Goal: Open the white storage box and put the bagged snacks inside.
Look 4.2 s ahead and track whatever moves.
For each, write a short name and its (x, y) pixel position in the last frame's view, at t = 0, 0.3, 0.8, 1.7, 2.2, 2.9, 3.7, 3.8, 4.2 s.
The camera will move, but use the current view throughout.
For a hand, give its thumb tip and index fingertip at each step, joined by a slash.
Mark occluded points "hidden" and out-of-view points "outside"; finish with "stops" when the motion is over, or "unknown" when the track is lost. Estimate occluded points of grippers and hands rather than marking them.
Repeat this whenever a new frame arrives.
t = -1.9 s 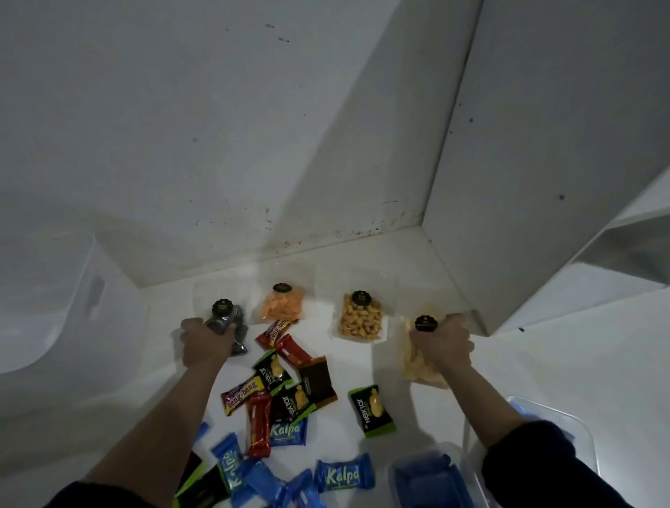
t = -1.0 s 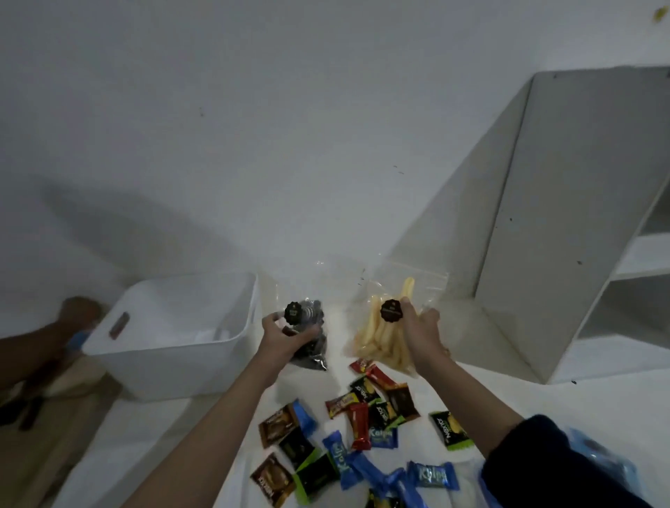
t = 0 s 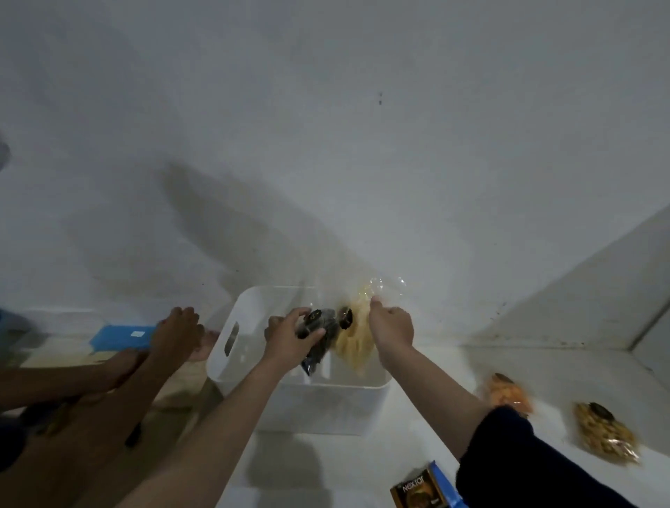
clear bag of dark snacks: (317, 335) (321, 349) (340, 362) stops
clear bag of yellow stick snacks: (356, 333) (347, 343) (363, 356) (368, 350) stops
clear bag of orange snacks: (509, 395) (509, 395) (509, 395) (509, 395) (509, 395) (508, 384) (358, 321) (321, 322) (293, 345)
clear bag of brown nut snacks: (606, 432) (606, 432) (606, 432) (606, 432) (606, 432) (597, 424) (422, 344) (387, 339) (332, 341)
left hand: (323, 330)/(310, 312) (329, 340)/(321, 324) (350, 336)/(348, 335) (458, 338)/(443, 337) (527, 391)/(483, 376) (526, 396)/(498, 356) (395, 323)/(329, 289) (351, 320)/(295, 290) (313, 348)/(281, 311)
right hand: (379, 297)/(377, 319) (363, 306)/(358, 322) (370, 323)/(370, 314) (514, 374)/(519, 359) (614, 418)/(625, 417) (606, 428)/(611, 424) (430, 323)/(443, 318) (400, 311)/(408, 311) (338, 308)/(344, 315)

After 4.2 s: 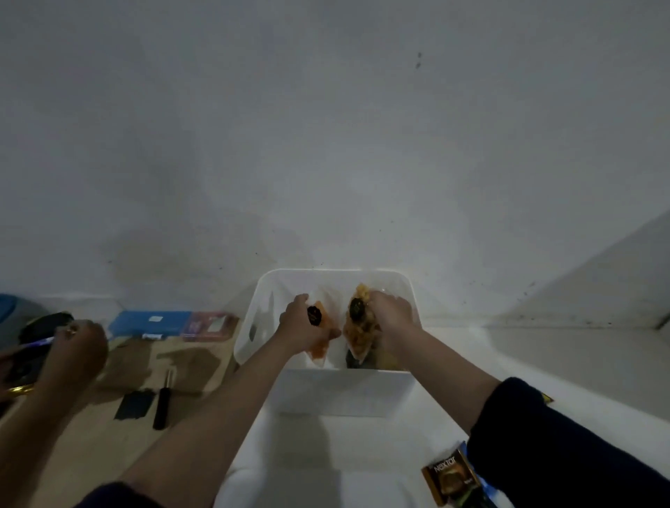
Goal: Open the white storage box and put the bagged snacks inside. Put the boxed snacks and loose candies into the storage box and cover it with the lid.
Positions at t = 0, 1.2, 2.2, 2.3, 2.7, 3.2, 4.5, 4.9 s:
clear bag of orange snacks: (320, 329) (338, 351) (338, 327) stops
clear bag of brown nut snacks: (360, 325) (361, 343) (355, 331) stops
clear box of light blue snack packs: outside outside outside outside outside outside outside (519, 472)
left hand: (343, 332)/(306, 294) (374, 315)/(349, 305) outside outside outside outside outside outside
right hand: (369, 292)/(373, 298) (395, 309)/(397, 299) outside outside outside outside outside outside

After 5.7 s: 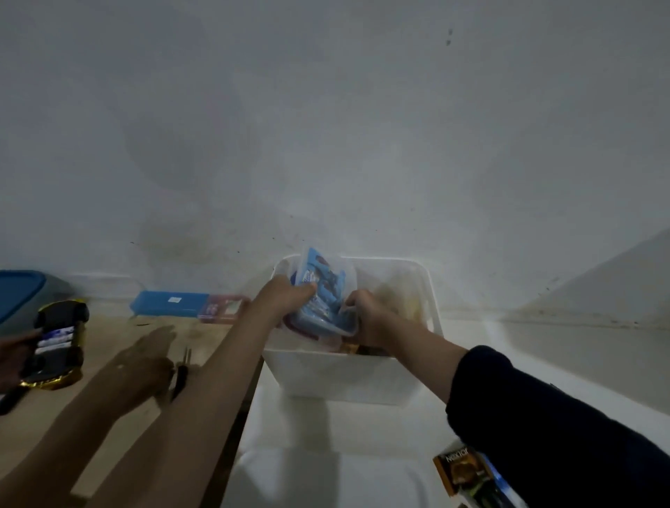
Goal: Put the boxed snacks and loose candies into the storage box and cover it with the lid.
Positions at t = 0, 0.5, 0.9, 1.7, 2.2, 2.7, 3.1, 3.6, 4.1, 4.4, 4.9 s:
clear box of light blue snack packs: (321, 293) (317, 319) (317, 327) (310, 316) stops
clear box of dark blue and red snacks: (317, 333) (313, 351) hidden hidden hidden hidden hidden hidden hidden hidden hidden
bunch of green-black and blue candies: hidden hidden hidden hidden outside outside (484, 502) (483, 504) (496, 487) (450, 419) (368, 312)
bunch of blue and brown candies: hidden hidden hidden hidden outside outside outside outside outside (574, 448) (420, 308)
left hand: (317, 282)/(302, 289) (310, 322)/(297, 321) (305, 332)/(305, 306) (425, 366)/(414, 357) outside outside outside/(533, 496) outside outside (505, 462)/(503, 440) (395, 328)/(392, 313)
right hand: (341, 309)/(332, 312) (332, 332)/(325, 335) (331, 337)/(327, 340) (481, 347)/(476, 331) outside outside outside/(645, 506) outside outside (597, 469)/(610, 473) (427, 309)/(430, 305)

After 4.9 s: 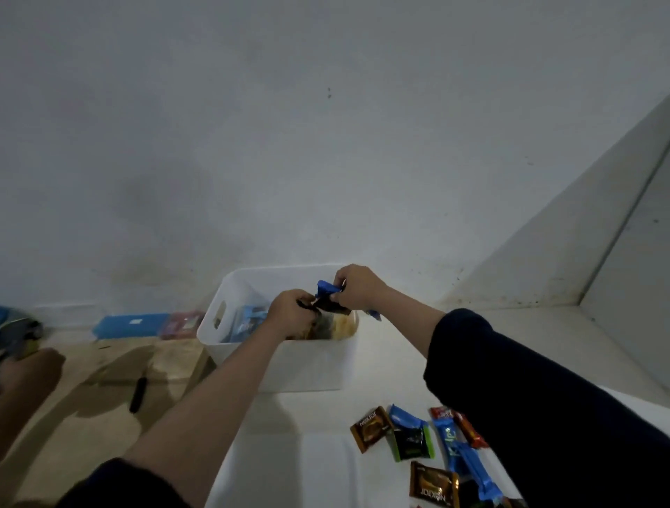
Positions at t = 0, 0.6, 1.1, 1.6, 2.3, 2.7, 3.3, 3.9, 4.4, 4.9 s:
bunch of brown and green-black candies: (403, 440) (403, 440) (403, 440) (400, 443) (417, 456) (401, 428) (304, 304) hidden hidden hidden
bunch of black and brown candies: outside outside outside (517, 483) (498, 450) (527, 417) (362, 299) hidden hidden hidden
bunch of red, blue and black candies: hidden hidden hidden hidden hidden (448, 425) (448, 425) (448, 425) (448, 425) (437, 415)
bunch of green-black and red candies: hidden hidden hidden hidden hidden hidden hidden hidden (535, 428) (552, 412)
left hand: (314, 314)/(314, 304) (326, 348)/(330, 338) outside/(410, 445) (465, 485)/(407, 416) (433, 484)/(427, 455) (406, 445)/(409, 423) (306, 312)/(302, 299) (328, 339)/(322, 327) (464, 475)/(438, 428) (465, 429)/(438, 405)
right hand: (333, 295)/(339, 292) (360, 325)/(365, 316) outside outside/(510, 436) (497, 469)/(492, 447) (519, 428)/(515, 412) (367, 309)/(359, 289) (361, 329)/(375, 310) (482, 476)/(494, 441) (510, 468)/(514, 396)

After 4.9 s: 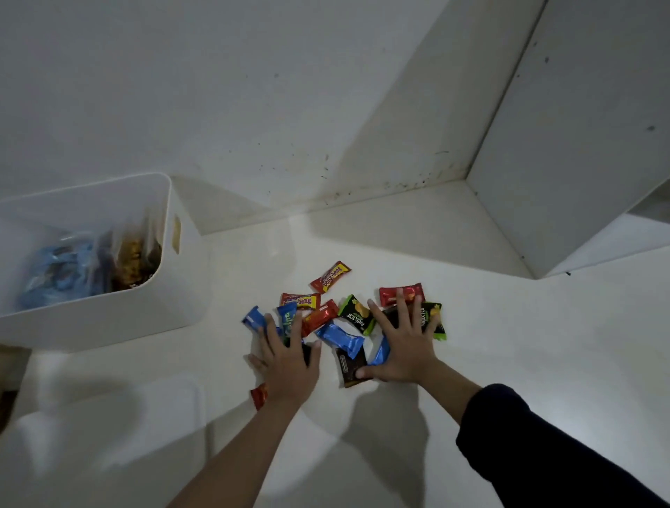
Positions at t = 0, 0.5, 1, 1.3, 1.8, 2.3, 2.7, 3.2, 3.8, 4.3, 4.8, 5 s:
bunch of red, blue and black candies: (298, 330) (304, 323) (284, 330) (287, 345) (248, 363) (61, 240) (73, 252) hidden hidden hidden hidden hidden
bunch of green-black and red candies: (398, 314) (388, 314) (374, 343) (372, 358) (342, 364) (100, 258) (88, 266) hidden hidden hidden hidden hidden
bunch of blue and red candies: hidden hidden hidden hidden (297, 327) (297, 327) (297, 327) (297, 327) (297, 327) (304, 323) (313, 329) (314, 344)
bunch of brown, blue and red candies: hidden hidden hidden hidden hidden hidden hidden (319, 417) (328, 388) (328, 297) (343, 322) (353, 343)
left hand: (320, 341)/(300, 319) (331, 326)/(308, 315) (294, 337)/(287, 330) (294, 359)/(288, 349) (257, 383)/(244, 375) (78, 244)/(27, 225) (11, 217)/(49, 229) (171, 326)/(163, 319) (296, 396)/(285, 362) (316, 325)/(303, 306) (319, 343)/(309, 322) (320, 360)/(315, 336)
right hand: (356, 372)/(372, 299) (353, 362)/(361, 318) (340, 367)/(353, 348) (336, 390)/(353, 363) (351, 373)/(350, 364) (115, 248)/(117, 238) (39, 213)/(103, 211) (231, 315)/(253, 304) (312, 407)/(329, 348) (328, 336)/(313, 275) (338, 339)/(345, 322) (348, 356)/(356, 339)

